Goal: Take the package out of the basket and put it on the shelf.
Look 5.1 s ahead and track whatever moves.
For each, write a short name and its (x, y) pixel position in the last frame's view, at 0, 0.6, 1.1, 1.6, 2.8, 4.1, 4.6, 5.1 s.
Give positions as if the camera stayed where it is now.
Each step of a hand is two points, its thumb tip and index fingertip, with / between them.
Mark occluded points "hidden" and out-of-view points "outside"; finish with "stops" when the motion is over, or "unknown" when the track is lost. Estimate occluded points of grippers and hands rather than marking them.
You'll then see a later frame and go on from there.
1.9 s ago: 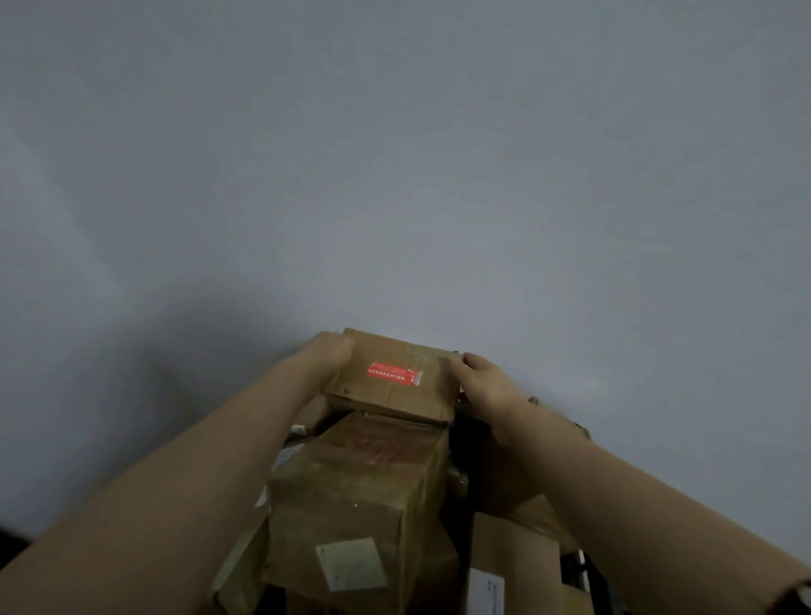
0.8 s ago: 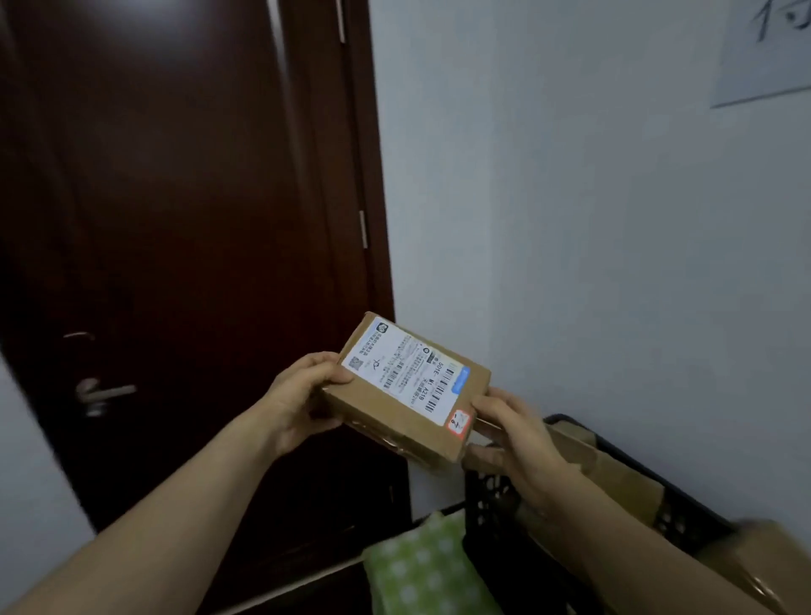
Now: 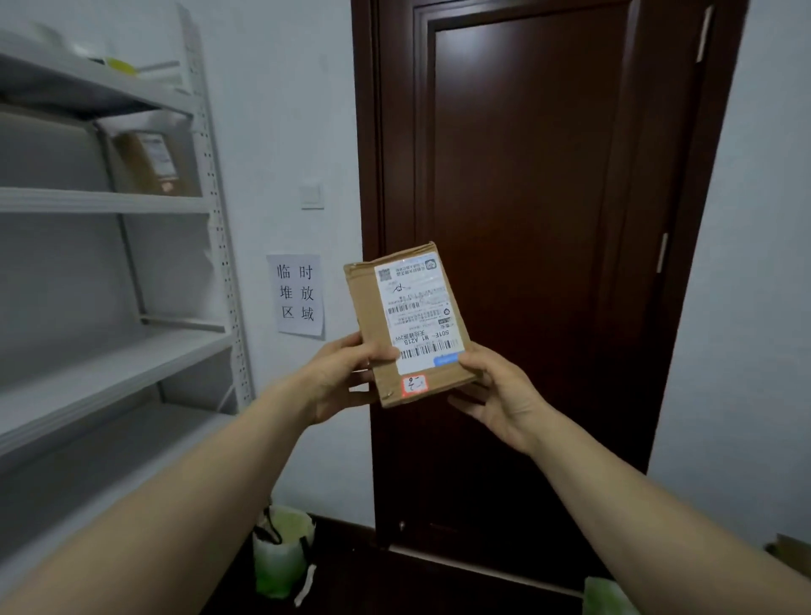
small brown box with blue-marked white label: (411, 325) (408, 424) (403, 370) (401, 372) (314, 345) (60, 342) (8, 376) outside
left hand: (397, 357)/(400, 344) (387, 406)/(379, 307) (389, 377)/(383, 355) (383, 376)/(382, 353) (305, 354)/(306, 337) (43, 356)/(39, 354) outside outside
right hand: (451, 358)/(445, 341) (404, 393)/(400, 306) (433, 343)/(450, 303) (423, 363)/(429, 315) (352, 371)/(373, 327) (98, 361)/(94, 349) (14, 404)/(23, 389) outside

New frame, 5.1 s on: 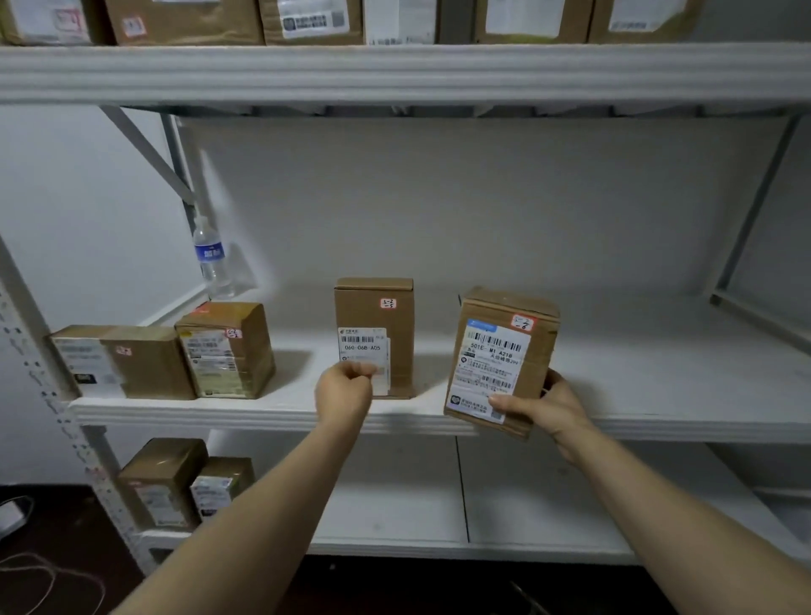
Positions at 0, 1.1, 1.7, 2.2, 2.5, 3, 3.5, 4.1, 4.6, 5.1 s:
small brown box with blue-marked white label: (501, 363) (456, 340) (449, 342) (447, 348) stops
left hand: (359, 389)/(380, 373) (342, 390)/(358, 368) (348, 385)/(324, 370) (389, 446)/(382, 412) outside unknown
right hand: (488, 404)/(511, 372) (451, 384)/(464, 351) (444, 387)/(472, 364) (507, 464)/(555, 448) outside unknown

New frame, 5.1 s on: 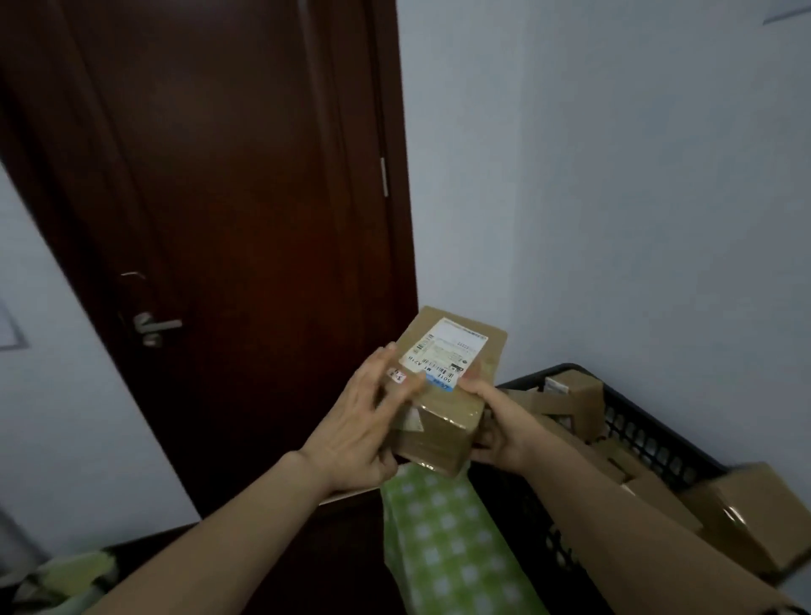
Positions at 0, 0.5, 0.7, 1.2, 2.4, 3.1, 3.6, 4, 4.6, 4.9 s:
bulky taped brown box with pale note on top: (441, 384) (307, 377) (279, 381) (232, 456) (138, 436) outside outside outside hidden hidden
left hand: (399, 452)/(419, 367) (253, 414)/(259, 423) (212, 412)/(215, 399) (182, 412)/(202, 365) (95, 464)/(96, 436) outside outside outside unknown
right hand: (448, 387)/(448, 395) (306, 416)/(369, 369) (278, 403)/(342, 365) (258, 454)/(254, 352) (145, 456)/(191, 369) outside outside outside unknown

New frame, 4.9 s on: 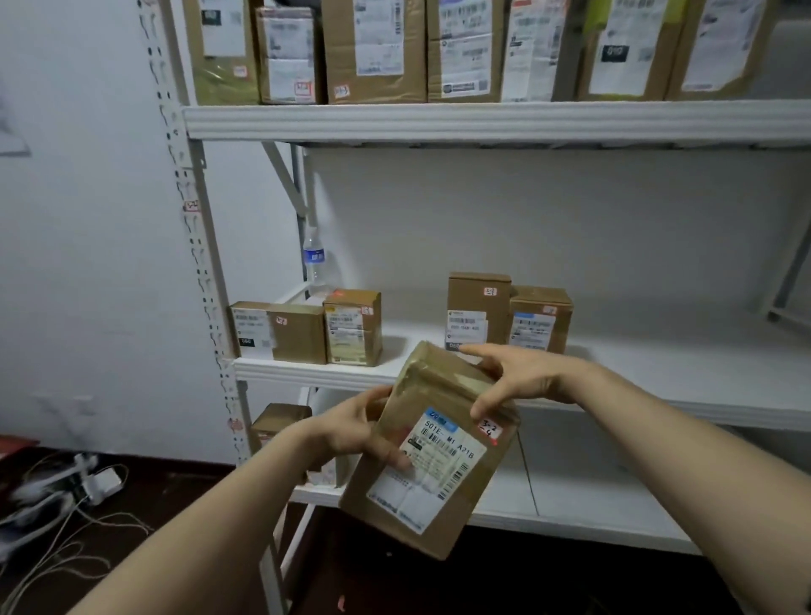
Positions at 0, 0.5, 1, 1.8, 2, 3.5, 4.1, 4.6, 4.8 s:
bulky taped brown box with pale note on top: (431, 453) (440, 376) (431, 368) (401, 341) (404, 338) (438, 346) stops
tall plain brown box with 060 label: (476, 312) (476, 312) (476, 312) (473, 319) (477, 319) (511, 324) stops
left hand: (403, 475)/(405, 401) (329, 325)/(342, 293) (400, 294)/(394, 264) (390, 290)/(377, 254) (396, 289)/(381, 253) (442, 298)/(423, 258) (436, 341)/(430, 325) (439, 347)/(432, 329) (437, 349)/(428, 329)
right hand: (468, 419)/(456, 350) (413, 322)/(408, 274) (416, 306)/(415, 262) (477, 298)/(468, 268) (482, 295)/(471, 268) (515, 296)/(502, 267) (515, 297)/(501, 268) (548, 288)/(537, 255) (554, 289)/(547, 255)

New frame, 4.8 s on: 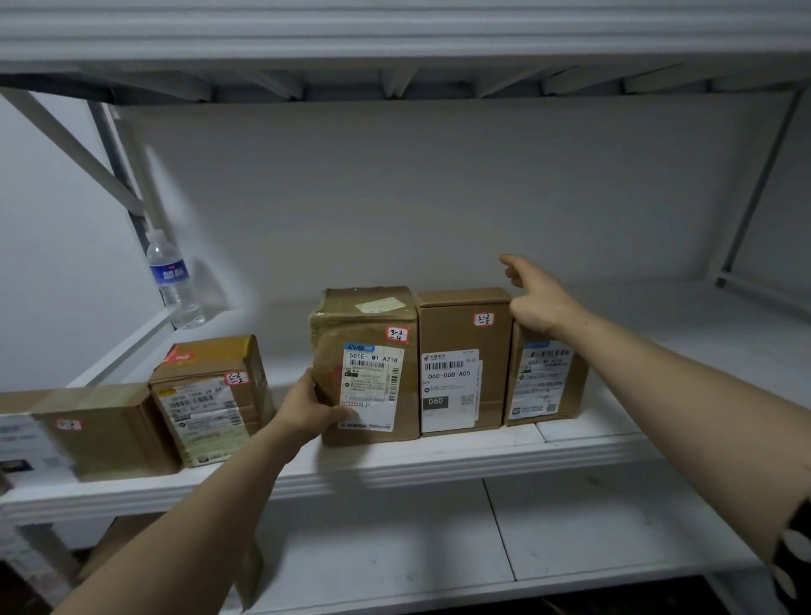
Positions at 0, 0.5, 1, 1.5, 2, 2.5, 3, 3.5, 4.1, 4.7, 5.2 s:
bulky taped brown box with pale note on top: (366, 368) (359, 372) (340, 442) stops
left hand: (355, 421)/(339, 385) (335, 427)/(292, 371) (339, 593)/(350, 516) unknown
right hand: (517, 307)/(501, 253) (535, 313)/(532, 254) outside/(491, 544) unknown

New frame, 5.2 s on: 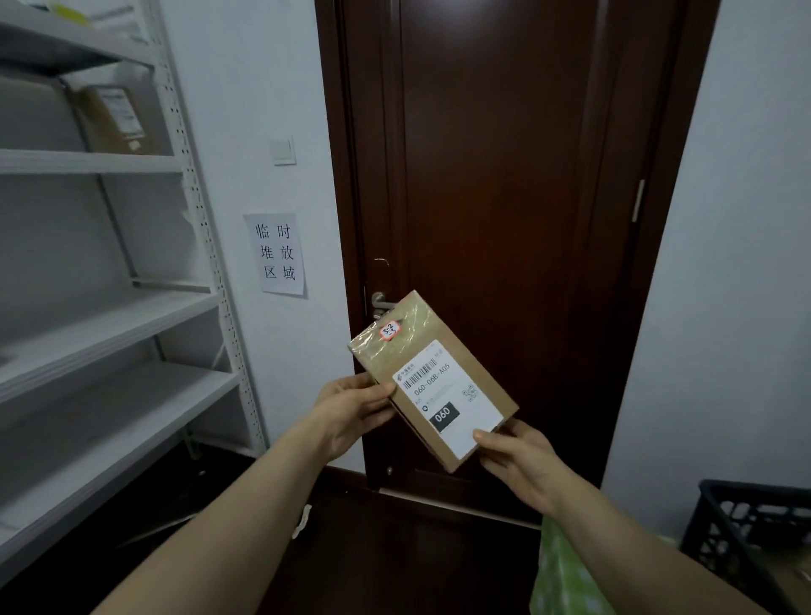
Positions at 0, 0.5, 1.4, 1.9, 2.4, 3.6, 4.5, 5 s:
flat brown box with glossy tape and 060 label: (433, 380) (419, 405) (157, 509) outside outside outside outside outside
left hand: (396, 391)/(394, 381) (381, 403)/(380, 382) (97, 518)/(97, 495) outside outside outside outside outside
right hand: (471, 437)/(479, 414) (452, 419)/(460, 386) (199, 515)/(207, 471) outside outside outside outside outside

